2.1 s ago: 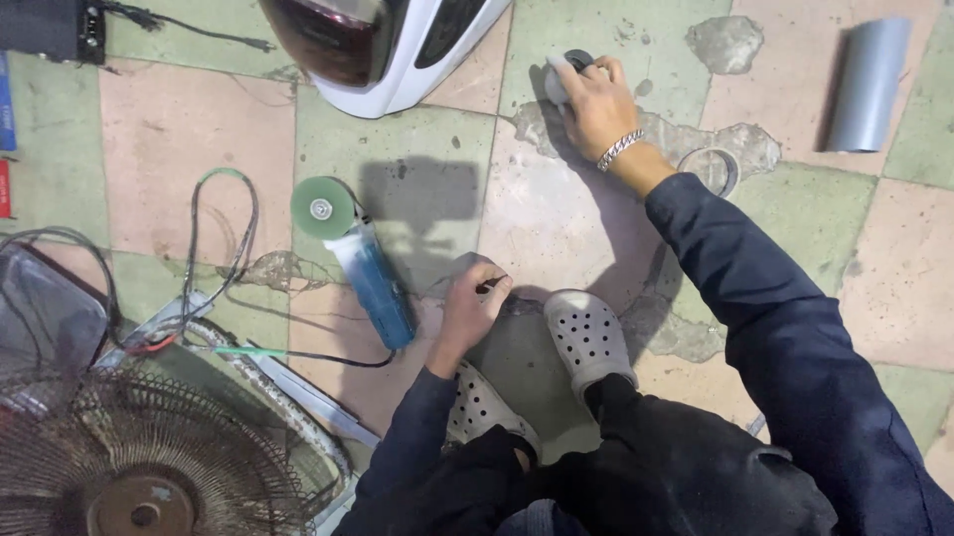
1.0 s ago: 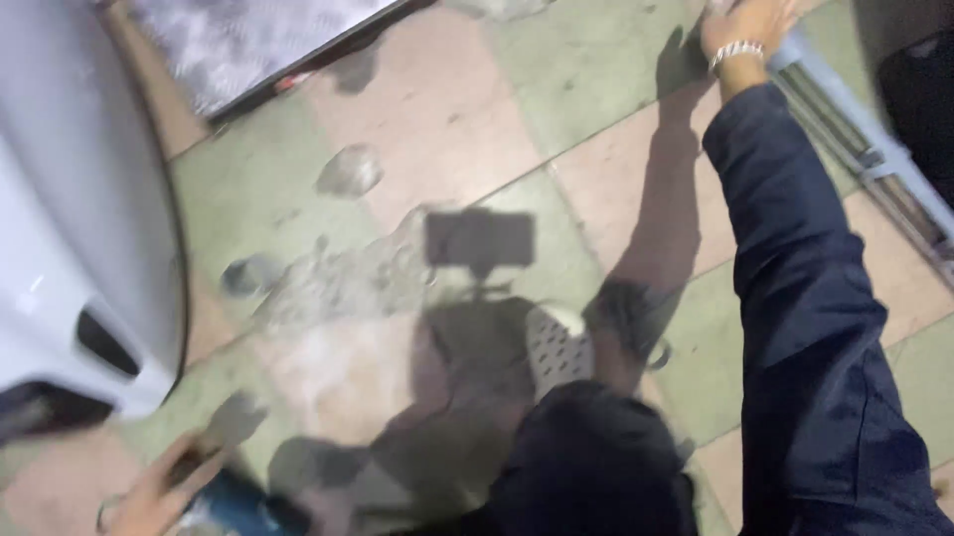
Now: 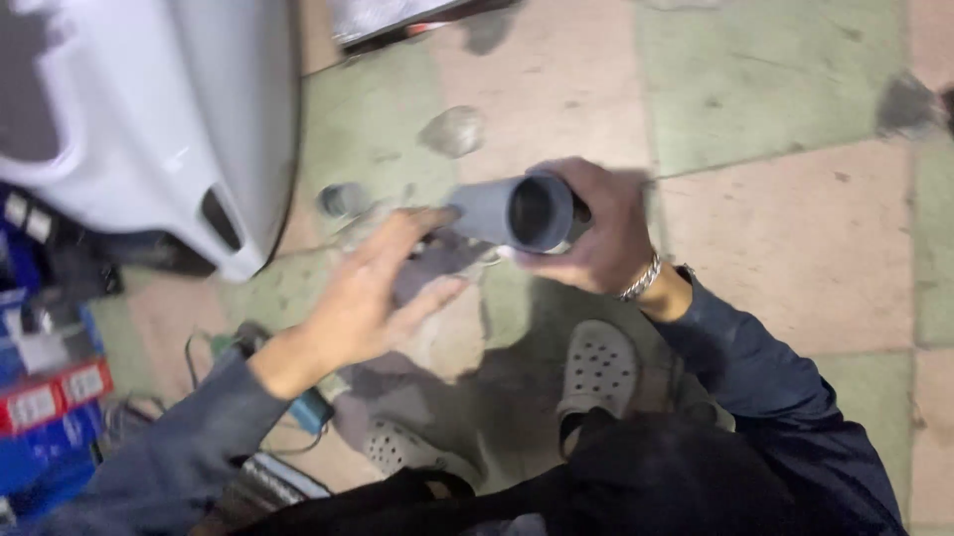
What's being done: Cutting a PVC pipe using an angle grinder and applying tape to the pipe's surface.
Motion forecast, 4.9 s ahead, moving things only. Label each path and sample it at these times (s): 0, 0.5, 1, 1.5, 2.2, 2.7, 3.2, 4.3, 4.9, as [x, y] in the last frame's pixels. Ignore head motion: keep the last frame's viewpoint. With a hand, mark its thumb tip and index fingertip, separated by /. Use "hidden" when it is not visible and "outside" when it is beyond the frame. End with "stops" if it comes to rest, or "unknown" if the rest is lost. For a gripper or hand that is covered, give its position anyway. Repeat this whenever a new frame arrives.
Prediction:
gray PVC pipe: [514, 213] [213, 531] outside outside [248, 456] [238, 494] [256, 473] [259, 504] [239, 501]
left hand: [459, 278]/[445, 216] [316, 457]/[318, 397] [325, 518]/[318, 489] outside/[310, 499] [305, 468]/[273, 436] [290, 477]/[260, 452] [339, 459]/[319, 425] [351, 466]/[323, 441] [285, 463]/[284, 450]
right hand: [508, 252]/[527, 170] [307, 423]/[326, 369] [249, 475]/[257, 408] [300, 437]/[308, 453] [382, 364]/[389, 369] [380, 451]/[395, 457] [369, 493]/[380, 501] [338, 445]/[353, 442] [365, 445]/[384, 449]

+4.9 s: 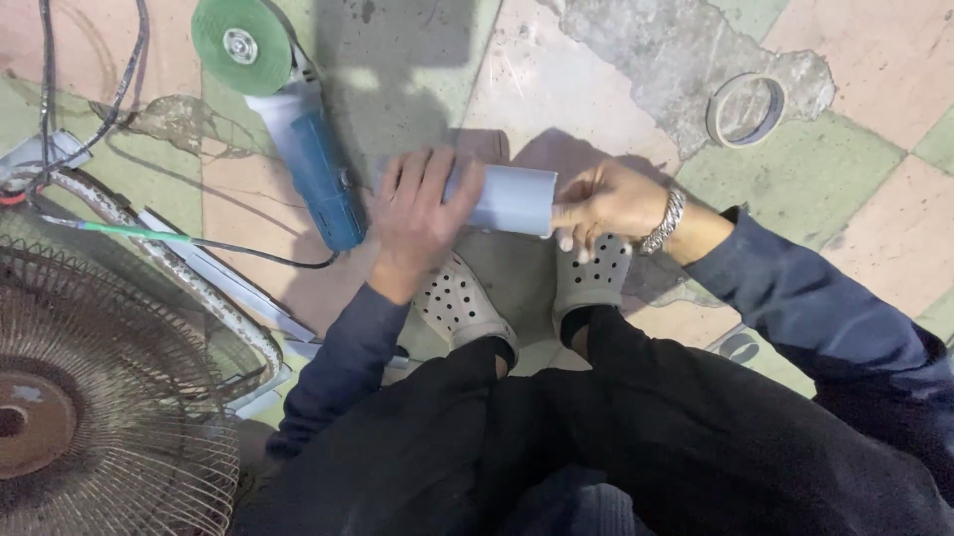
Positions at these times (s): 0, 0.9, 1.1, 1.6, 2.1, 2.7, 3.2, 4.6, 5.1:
gray PVC pipe: [484, 197] [532, 194] [501, 159] [495, 175] [539, 216] [552, 217] [555, 208] [554, 208] [561, 190]
roll of white tape: [745, 109] [745, 109] [745, 109] [649, 152] [577, 176] [614, 203] [616, 174] [613, 170] [607, 170]
left hand: [459, 175]/[476, 158] [516, 234]/[504, 171] [501, 202]/[475, 146] [518, 210]/[471, 145] [537, 215]/[515, 165] [554, 197]/[549, 195] [557, 164]/[547, 171] [555, 159]/[546, 166] [571, 218]/[548, 148]
right hand: [547, 216]/[559, 233] [581, 164]/[597, 177] [627, 142]/[642, 160] [638, 162]/[647, 159] [569, 205]/[580, 200] [588, 196]/[608, 186] [596, 173]/[605, 178] [590, 168]/[601, 175] [583, 171]/[596, 172]

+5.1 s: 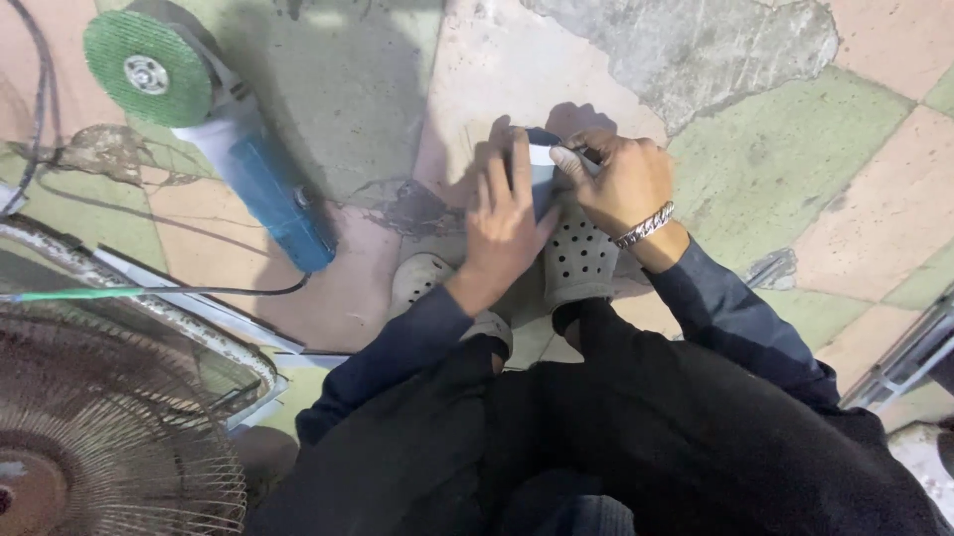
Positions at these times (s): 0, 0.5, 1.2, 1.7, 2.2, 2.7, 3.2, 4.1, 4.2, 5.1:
gray PVC pipe: [538, 176] [480, 235] [487, 284] [494, 256] [473, 257] [476, 273] [486, 274] [464, 282] [465, 287] [476, 275]
roll of white tape: [586, 156] [584, 221] [584, 247] [580, 239] [578, 254] [607, 241] [587, 240] [605, 254] [602, 255] [589, 235]
left hand: [553, 203]/[518, 131] [524, 250]/[473, 177] [510, 324]/[500, 229] [491, 286]/[456, 199] [513, 273]/[469, 199] [502, 297]/[480, 218] [497, 303]/[464, 207] [473, 298]/[438, 213] [471, 304]/[440, 216] [492, 289]/[460, 194]
right hand: [560, 152]/[576, 150] [547, 234]/[554, 203] [547, 257]/[559, 212] [524, 249]/[558, 202] [538, 259]/[543, 206] [555, 250]/[563, 217] [542, 253]/[556, 201] [546, 272]/[538, 238] [545, 275]/[535, 241] [528, 257]/[541, 245]

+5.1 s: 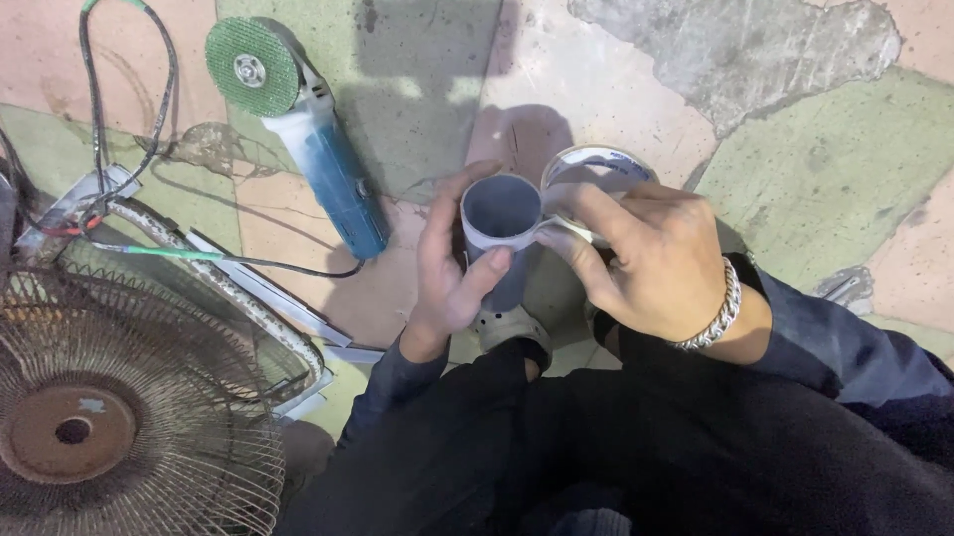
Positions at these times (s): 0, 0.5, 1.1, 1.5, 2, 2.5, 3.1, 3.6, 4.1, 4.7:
gray PVC pipe: [501, 241] [498, 240] [468, 219] [461, 228] [465, 220] [437, 133] [437, 133] [437, 133] [437, 133] [383, 96]
roll of white tape: [596, 182] [580, 176] [696, 82] [606, 103] [582, 119] [612, 127] stops
blue angle grinder with green disc: [310, 143] [310, 143] [310, 143] [310, 143] [310, 143] [310, 143] [437, 195] [604, 172] [602, 145] [608, 133]
left hand: [514, 253]/[490, 168] [523, 238]/[495, 172] [419, 143]/[434, 134] [475, 167]/[456, 137] [478, 153]/[461, 134] [392, 151]/[314, 143] [490, 243]/[465, 220] [460, 163]/[430, 109] [574, 290]/[593, 239] [439, 119]/[394, 57]
right hand: [549, 223]/[561, 212] [563, 231]/[540, 210] [641, 177]/[643, 147] [584, 163]/[602, 119] [561, 164]/[577, 168] [552, 192]/[561, 143] [470, 218]/[468, 184] [615, 192]/[595, 154] [594, 156]/[596, 122] [639, 149]/[642, 129]

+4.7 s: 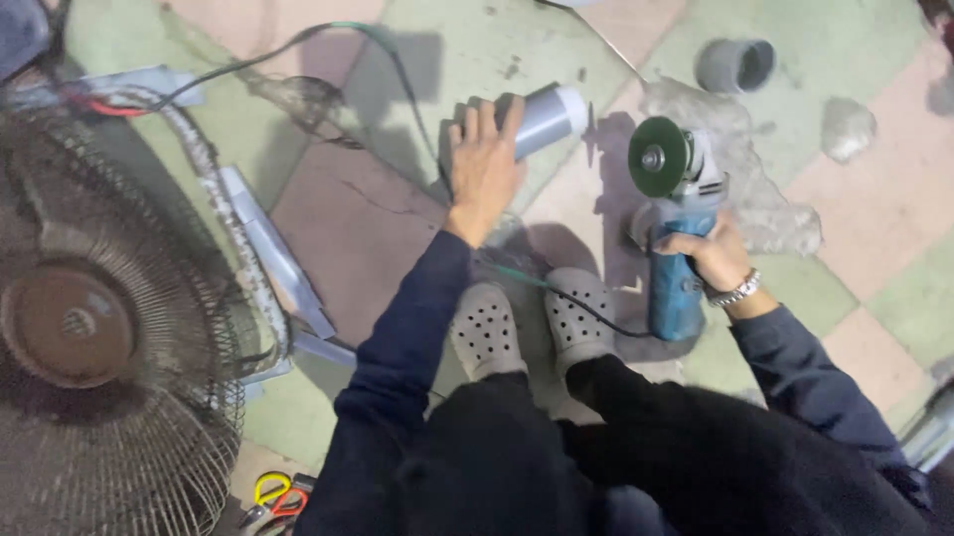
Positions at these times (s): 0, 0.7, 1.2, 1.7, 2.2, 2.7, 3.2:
gray PVC pipe: [534, 124] [511, 126] stops
blue angle grinder with green disc: [681, 223] [626, 189] [627, 189] [629, 190] [632, 189] stops
left hand: [517, 161]/[516, 98] [503, 158]/[502, 115] stops
right hand: [668, 246]/[673, 232] [642, 225]/[647, 196] [643, 221]/[648, 190] [645, 220]/[650, 191] [645, 220]/[653, 190] [647, 219]/[654, 186] [648, 217]/[655, 182]

